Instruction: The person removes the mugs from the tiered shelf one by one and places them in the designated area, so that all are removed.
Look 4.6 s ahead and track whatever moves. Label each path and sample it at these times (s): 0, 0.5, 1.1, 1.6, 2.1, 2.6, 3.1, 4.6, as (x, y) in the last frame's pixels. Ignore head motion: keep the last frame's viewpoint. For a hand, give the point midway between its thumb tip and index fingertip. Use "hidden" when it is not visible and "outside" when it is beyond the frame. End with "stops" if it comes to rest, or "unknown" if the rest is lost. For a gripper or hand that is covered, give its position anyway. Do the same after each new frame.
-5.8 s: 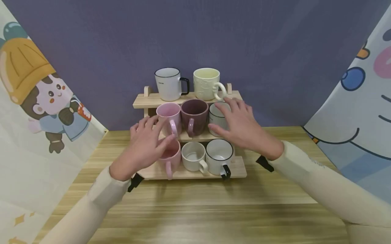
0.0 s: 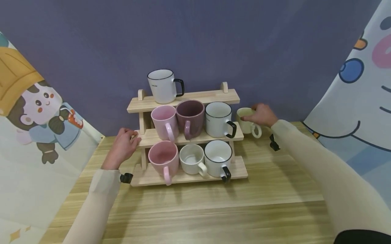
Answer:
right hand: (249, 114) (248, 118) (247, 120) (247, 120) (247, 120) (249, 102) (246, 87) (190, 70)

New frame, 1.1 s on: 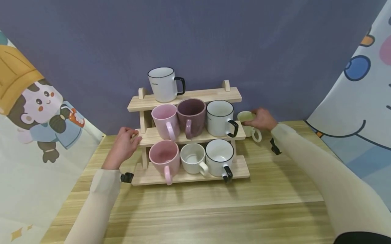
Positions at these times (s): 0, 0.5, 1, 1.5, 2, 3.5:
right hand: (249, 119) (249, 119) (249, 119) (251, 100) (249, 86) (191, 68)

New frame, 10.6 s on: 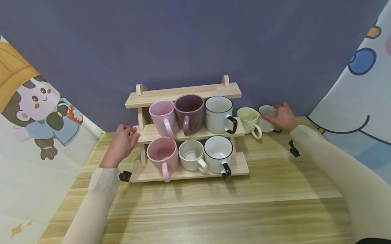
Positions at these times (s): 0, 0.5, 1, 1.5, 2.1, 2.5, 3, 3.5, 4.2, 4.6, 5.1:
white mug with black rim and handle: (219, 114) (219, 114) (219, 114) (219, 114) (219, 114) (218, 115) (221, 116) (241, 110) (287, 103) (300, 108) (297, 116)
right hand: (272, 110) (273, 108) (267, 94) (244, 97) (220, 106) (216, 105) (220, 105) (244, 99) (293, 90) (306, 98) (303, 107)

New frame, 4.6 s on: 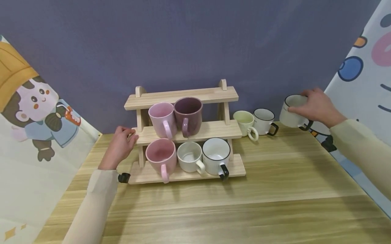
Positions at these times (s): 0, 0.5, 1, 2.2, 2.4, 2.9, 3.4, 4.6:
white mug with black rim and handle: (294, 111) (290, 118) (285, 121) (282, 118) stops
right hand: (299, 102) (296, 110) (292, 114) (286, 110) (282, 107) (248, 100) (213, 102) (188, 106)

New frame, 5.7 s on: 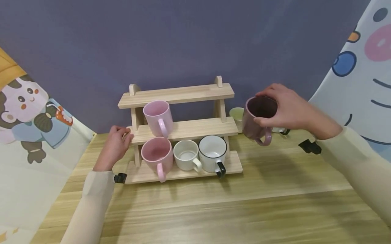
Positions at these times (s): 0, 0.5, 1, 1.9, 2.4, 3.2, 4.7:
dark purple mug: (259, 119) (253, 130) (247, 133) (247, 134) (246, 136) (246, 136) hidden
right hand: (258, 108) (254, 126) (250, 129) (248, 130) (243, 124) (204, 118) (155, 114)

